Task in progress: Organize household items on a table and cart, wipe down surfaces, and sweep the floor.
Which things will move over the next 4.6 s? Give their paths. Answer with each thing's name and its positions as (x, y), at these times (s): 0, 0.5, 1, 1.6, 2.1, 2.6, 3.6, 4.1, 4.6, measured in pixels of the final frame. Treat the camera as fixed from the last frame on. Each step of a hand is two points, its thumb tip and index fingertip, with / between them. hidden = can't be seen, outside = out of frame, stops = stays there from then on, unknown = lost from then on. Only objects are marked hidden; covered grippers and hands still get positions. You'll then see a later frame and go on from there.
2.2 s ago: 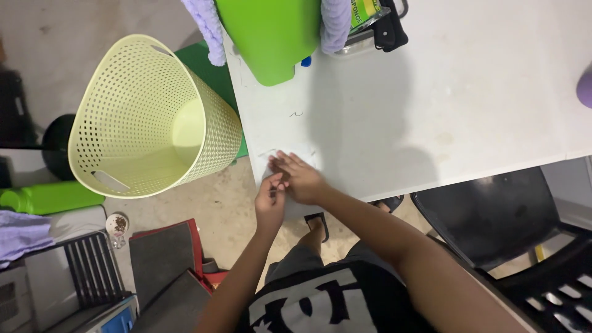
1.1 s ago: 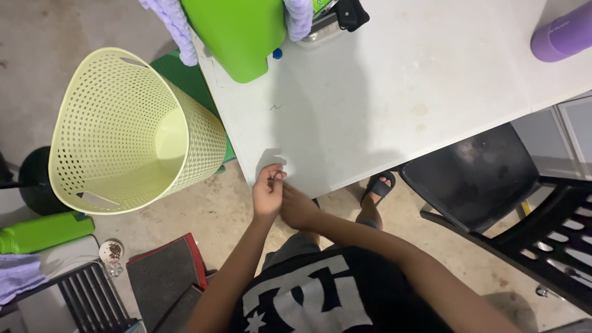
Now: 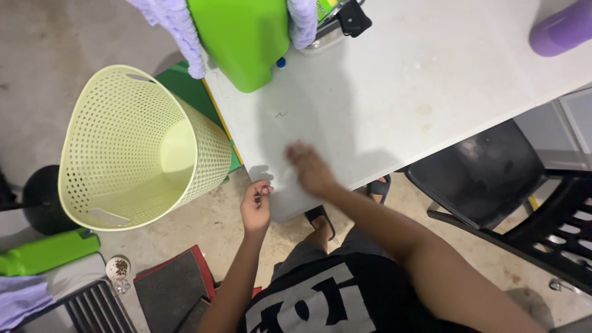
white paper tissue: (399, 113) (415, 123) (308, 127) (393, 125) hidden hidden hidden (500, 111) hidden
left hand: (266, 189)/(266, 182) (282, 183)/(285, 177) (276, 185)/(277, 178) (274, 181)/(276, 174) (275, 176)/(277, 169) (272, 179)/(275, 172) (302, 166)/(305, 160) (341, 149)/(343, 144) (369, 127)/(371, 123)
right hand: (302, 167)/(291, 148) (427, 129)/(428, 123) (306, 130)/(308, 127) (394, 134)/(388, 129) (302, 208)/(300, 203) (346, 126)/(343, 124) (296, 202)/(295, 194) (495, 116)/(498, 115) (416, 74)/(414, 68)

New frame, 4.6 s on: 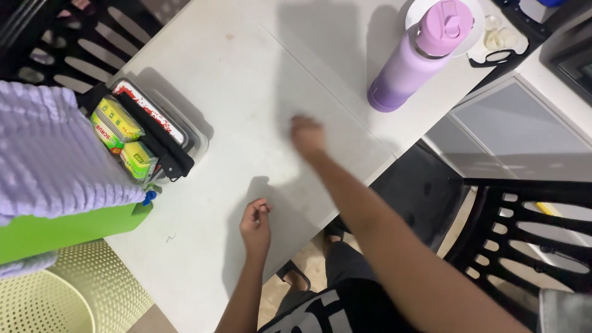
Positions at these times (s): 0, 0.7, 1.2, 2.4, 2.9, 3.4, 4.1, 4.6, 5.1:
white paper tissue: hidden hidden hidden (383, 121) (389, 115) (456, 91) (446, 108) (387, 223) (456, 295)
purple water bottle: (416, 59) (416, 59) (416, 59) (398, 47) (394, 3) outside stops
left hand: (263, 207)/(265, 201) (297, 186)/(298, 182) (314, 178)/(316, 173) (407, 84)/(377, 55) (403, 47)/(372, 19) (391, 56)/(355, 29) (329, 167)/(317, 147) (364, 197)/(367, 182) (423, 265)/(427, 261)
right hand: (298, 129)/(295, 123) (375, 138)/(376, 134) (331, 182)/(329, 178) (381, 128)/(385, 122) (388, 121)/(392, 115) (451, 99)/(455, 98) (444, 114)/(446, 110) (391, 227)/(389, 221) (462, 293)/(460, 289)

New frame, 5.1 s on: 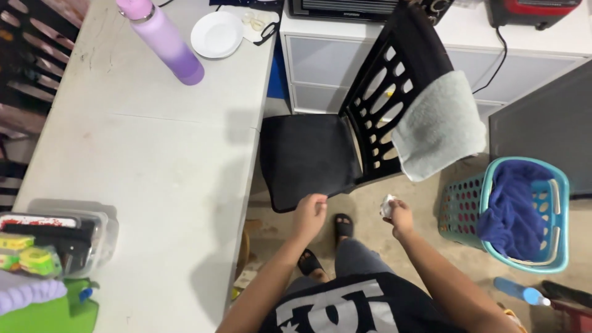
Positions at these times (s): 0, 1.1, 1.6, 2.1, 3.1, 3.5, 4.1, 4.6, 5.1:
black plastic chair with gray towel: (356, 143) (361, 127) (341, 136) (321, 167) (291, 153) (288, 148) (279, 137) (283, 113) (285, 124)
left hand: (322, 202)/(322, 197) (405, 161)/(388, 151) (356, 193)/(342, 186) (307, 240)/(303, 234) (282, 215)/(266, 208) (281, 199)/(267, 194) (272, 202)/(257, 195) (270, 191)/(257, 187) (271, 203)/(255, 206)
right hand: (388, 201)/(387, 200) (424, 142)/(422, 138) (399, 144)/(396, 143) (354, 147)/(348, 136) (315, 129)/(310, 123) (301, 126)/(297, 116) (285, 119)/(280, 106) (268, 107)/(265, 94) (275, 135)/(266, 128)

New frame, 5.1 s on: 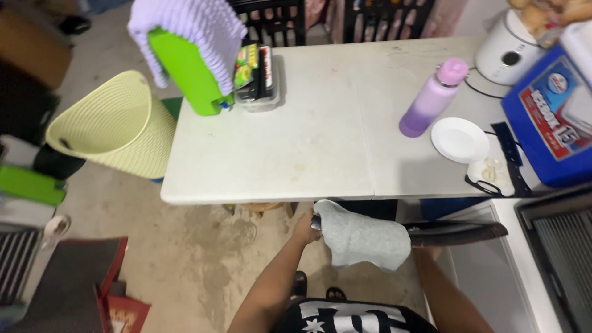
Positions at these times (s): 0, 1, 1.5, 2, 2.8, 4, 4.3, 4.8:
white paper tissue: hidden (234, 261) (183, 307) (139, 314) (42, 281) outside outside outside
black plastic chair with gray towel: (412, 233) (328, 206) (328, 206) hidden hidden hidden hidden hidden
left hand: (325, 231)/(320, 216) (220, 276)/(222, 272) (176, 312)/(180, 308) (133, 323)/(132, 322) (38, 280)/(41, 277) outside outside outside
right hand: (396, 224)/(401, 214) (232, 260)/(228, 257) (183, 300)/(184, 297) (137, 313)/(139, 307) (90, 223)/(93, 226) outside outside outside

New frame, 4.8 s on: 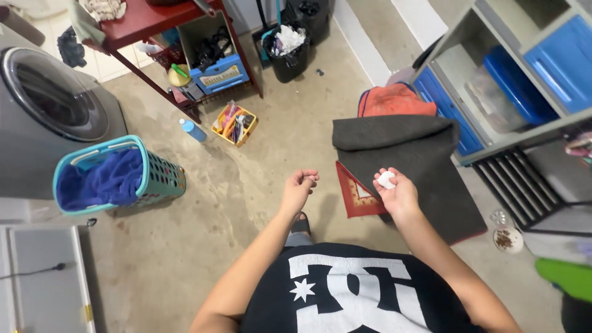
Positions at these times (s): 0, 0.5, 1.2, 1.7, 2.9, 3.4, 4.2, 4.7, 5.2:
white paper tissue: (387, 179) (351, 128) (312, 49) hidden hidden hidden hidden hidden hidden
small clear zip bag with dark parts: (320, 72) (320, 72) (320, 72) (320, 72) (321, 73) (325, 39) (367, 18) (463, 97) (501, 211)
left hand: (312, 177)/(316, 172) (294, 131)/(296, 128) (309, 52)/(307, 52) (288, 34)/(282, 34) (326, 27)/(325, 28) (326, 32)/(324, 32) outside (477, 48)/(487, 42) (522, 168)/(539, 166)
right hand: (391, 178)/(390, 169) (354, 130)/(354, 123) (320, 48)/(318, 47) (340, 46)/(339, 45) (319, 66)/(315, 60) (328, 32)/(331, 20) outside (515, 52)/(508, 54) (531, 179)/(535, 178)

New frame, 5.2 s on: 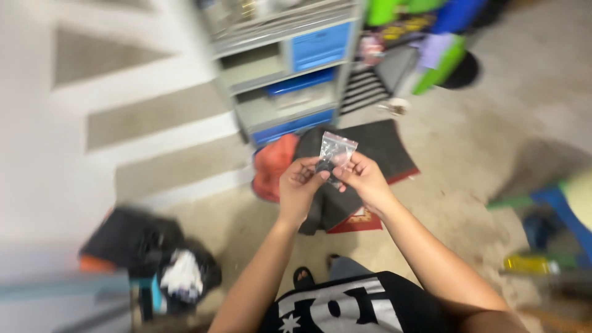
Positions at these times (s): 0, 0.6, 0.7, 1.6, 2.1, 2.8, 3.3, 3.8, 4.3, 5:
small clear zip bag with dark parts: (334, 157) (503, 174) (525, 171) (537, 86) (500, 17) outside outside hidden hidden hidden
left hand: (325, 174)/(322, 160) (487, 180)/(486, 177) (506, 181)/(504, 177) (528, 89)/(527, 84) (482, 19)/(481, 17) outside outside outside outside outside
right hand: (336, 168)/(332, 162) (502, 183)/(497, 186) (520, 189)/(523, 178) (547, 82)/(542, 84) (504, 18)/(500, 16) outside outside outside outside outside

